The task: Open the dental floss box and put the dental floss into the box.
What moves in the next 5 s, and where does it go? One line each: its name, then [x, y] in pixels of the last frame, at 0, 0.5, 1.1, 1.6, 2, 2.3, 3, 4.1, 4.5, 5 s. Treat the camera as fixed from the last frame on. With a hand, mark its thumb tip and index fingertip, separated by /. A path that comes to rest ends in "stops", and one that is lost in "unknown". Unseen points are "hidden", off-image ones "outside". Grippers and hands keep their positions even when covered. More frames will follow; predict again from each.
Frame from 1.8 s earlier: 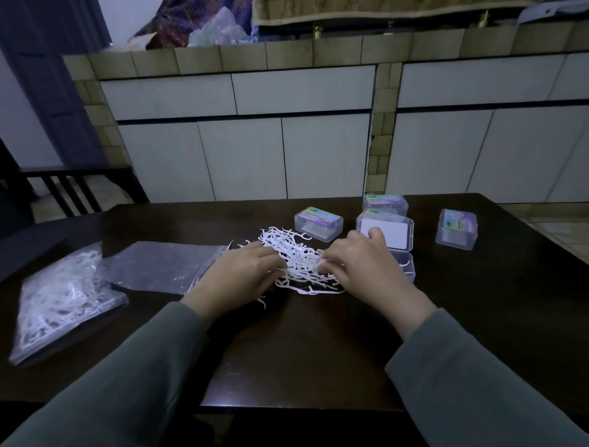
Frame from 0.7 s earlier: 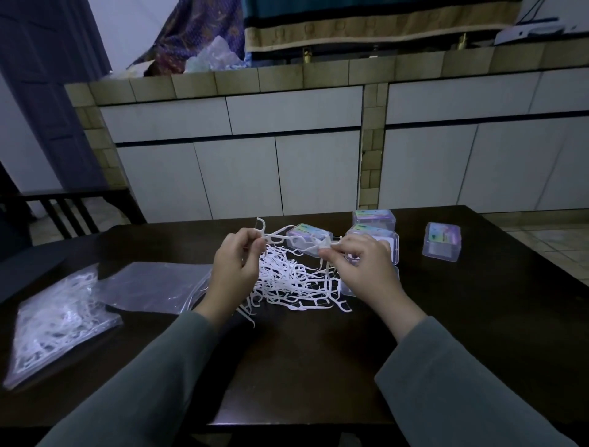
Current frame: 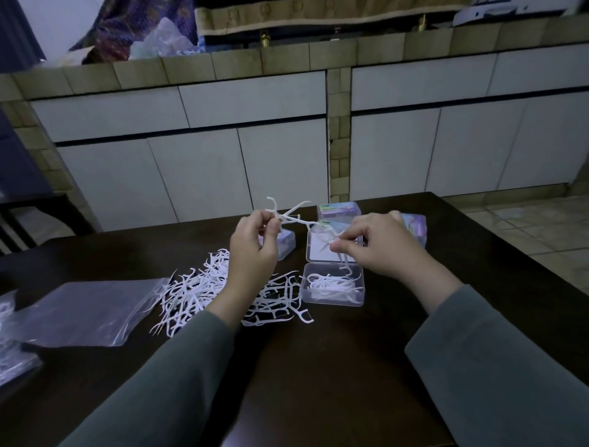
small bunch of white floss picks: [287, 216] [302, 224] [307, 233] [335, 273] [337, 278] [335, 279] hidden hidden hidden hidden
small bunch of white floss picks: [333, 241] [315, 266] [329, 282] hidden hidden hidden hidden hidden hidden hidden
left hand: [275, 220]/[280, 225] [289, 226]/[293, 229] [294, 233]/[297, 238] [327, 267]/[333, 260] [331, 282]/[333, 275] [321, 271]/[325, 268] [348, 278]/[355, 267] [171, 286]/[178, 275] [164, 282]/[174, 277] [163, 283]/[174, 282]
right hand: [326, 238]/[330, 235] [310, 264]/[317, 259] [338, 271]/[343, 251] [345, 293]/[352, 253] [342, 293]/[350, 253] [342, 294]/[349, 254] [345, 294]/[352, 253] [215, 261]/[221, 247] [213, 258]/[233, 260] [216, 261]/[232, 254]

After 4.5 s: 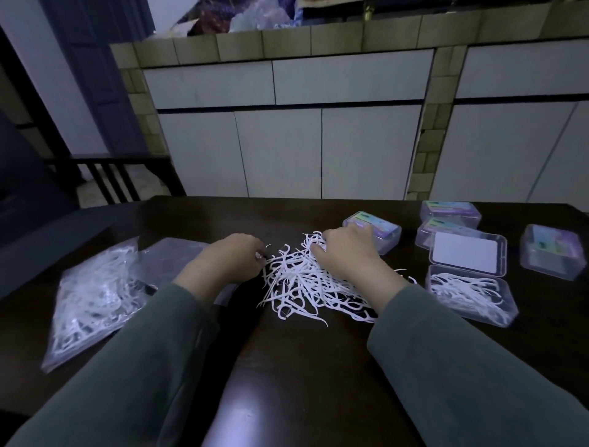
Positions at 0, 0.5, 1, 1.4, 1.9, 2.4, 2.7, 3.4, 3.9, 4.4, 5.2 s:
small bunch of white floss picks: hidden hidden hidden [287, 261] [286, 254] [294, 221] [313, 211] [418, 199] [410, 205] [455, 233] [479, 287]
small bunch of white floss picks: hidden hidden hidden [330, 248] [322, 230] [348, 192] [380, 186] [489, 218] [455, 265] [472, 287] hidden
left hand: [265, 255]/[271, 251] [266, 256]/[273, 256] [292, 265]/[267, 278] [292, 264]/[286, 266] [288, 260]/[280, 271] [290, 220]/[290, 227] [311, 213]/[311, 218] [418, 204]/[421, 211] [408, 206]/[414, 214] [455, 236]/[458, 240] [485, 287]/[482, 276]
right hand: [313, 240]/[329, 245] [318, 243]/[330, 239] [328, 254]/[342, 254] [335, 245]/[340, 247] [331, 229]/[334, 232] [354, 198]/[351, 199] [383, 195]/[382, 193] [508, 228]/[500, 223] [467, 260]/[465, 259] [488, 296]/[496, 253] [486, 310]/[487, 268]

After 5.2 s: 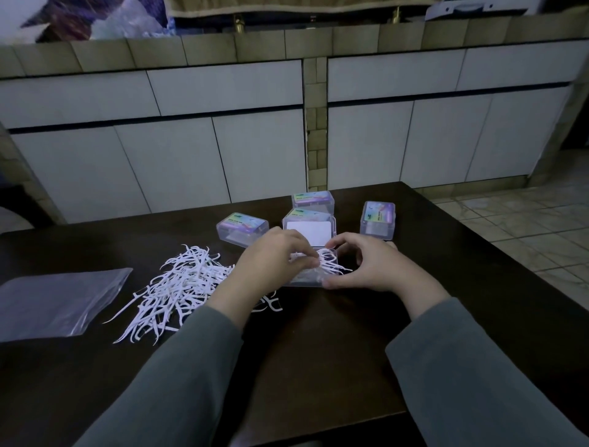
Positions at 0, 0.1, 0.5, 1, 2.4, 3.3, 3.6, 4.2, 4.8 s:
left hand: [319, 258]/[321, 250] [311, 254]/[312, 247] [335, 268]/[346, 259] [321, 258]/[323, 253] [289, 248]/[308, 232] [311, 245]/[313, 243] [322, 264]/[328, 256] [287, 236]/[290, 221] [307, 241]/[299, 233]

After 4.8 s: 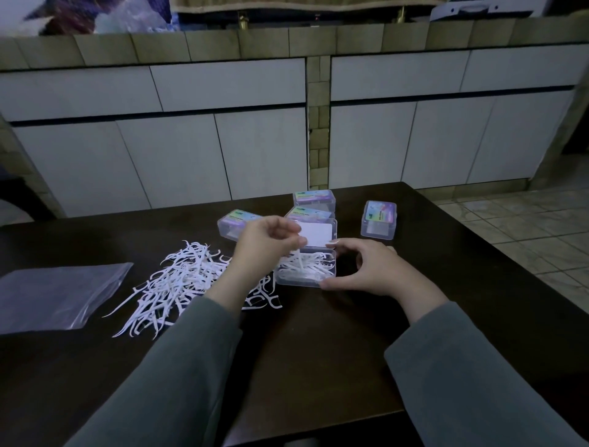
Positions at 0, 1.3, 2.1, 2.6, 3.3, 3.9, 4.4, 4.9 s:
small bunch of white floss picks: hidden hidden hidden hidden hidden hidden [156, 278] [149, 250]
left hand: [308, 239]/[301, 231] [325, 257]/[322, 240] [313, 263]/[314, 255] [274, 259]/[274, 258] [144, 289]/[135, 283] [173, 301]/[167, 281] [155, 281]/[159, 278] [149, 259]/[149, 263]
right hand: [319, 277]/[327, 237] [319, 276]/[326, 238] [320, 276]/[330, 237] [271, 284]/[274, 249] [184, 246]/[215, 243] [188, 265]/[218, 257] [200, 262]/[215, 256] [204, 258]/[219, 254]

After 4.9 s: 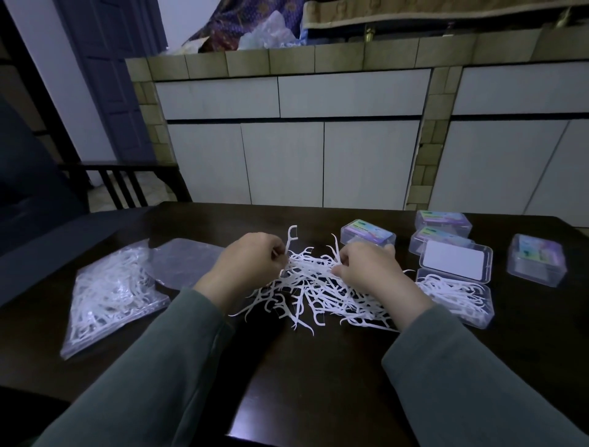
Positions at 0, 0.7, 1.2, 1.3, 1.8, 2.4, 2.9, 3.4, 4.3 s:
small bunch of white floss picks: [289, 245] [285, 221] [294, 217] [297, 218] [332, 204] [408, 215] [403, 224] [415, 224] [468, 291]
small bunch of white floss picks: [336, 258] [343, 232] [351, 229] [353, 230] [410, 221] [464, 245] [448, 276] [443, 292] hidden
left hand: [289, 254]/[286, 257] [284, 221]/[282, 224] [293, 218]/[292, 222] [295, 218]/[294, 224] [335, 209]/[334, 216] [408, 215]/[411, 221] [401, 223]/[405, 227] [417, 226]/[424, 230] [482, 307]/[472, 286]
right hand: [330, 262]/[342, 261] [335, 232]/[338, 234] [345, 223]/[344, 224] [346, 223]/[346, 228] [403, 215]/[400, 209] [458, 247]/[453, 241] [458, 270]/[455, 267] [456, 289]/[475, 261] [465, 308]/[475, 270]

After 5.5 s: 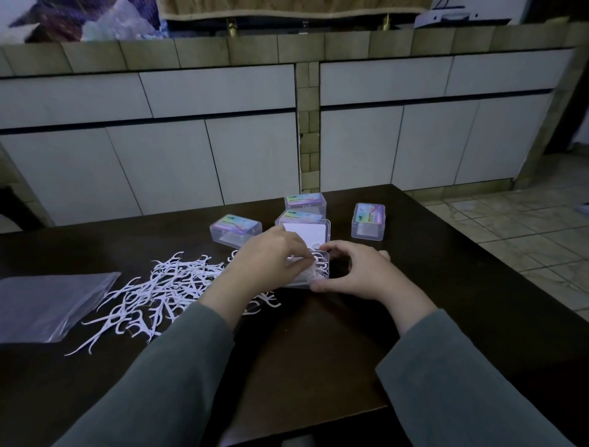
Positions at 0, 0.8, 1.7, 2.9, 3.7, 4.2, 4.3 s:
left hand: [310, 257]/[316, 253] [284, 267]/[286, 248] [307, 243]/[311, 238] [283, 255]/[287, 254] [225, 309]/[230, 288] [211, 313]/[218, 288] [206, 307]/[214, 289]
right hand: [307, 277]/[319, 241] [306, 277]/[322, 239] [308, 278]/[320, 242] [300, 278]/[319, 232] [255, 282]/[260, 261] [216, 307]/[252, 280] [220, 297]/[247, 280]

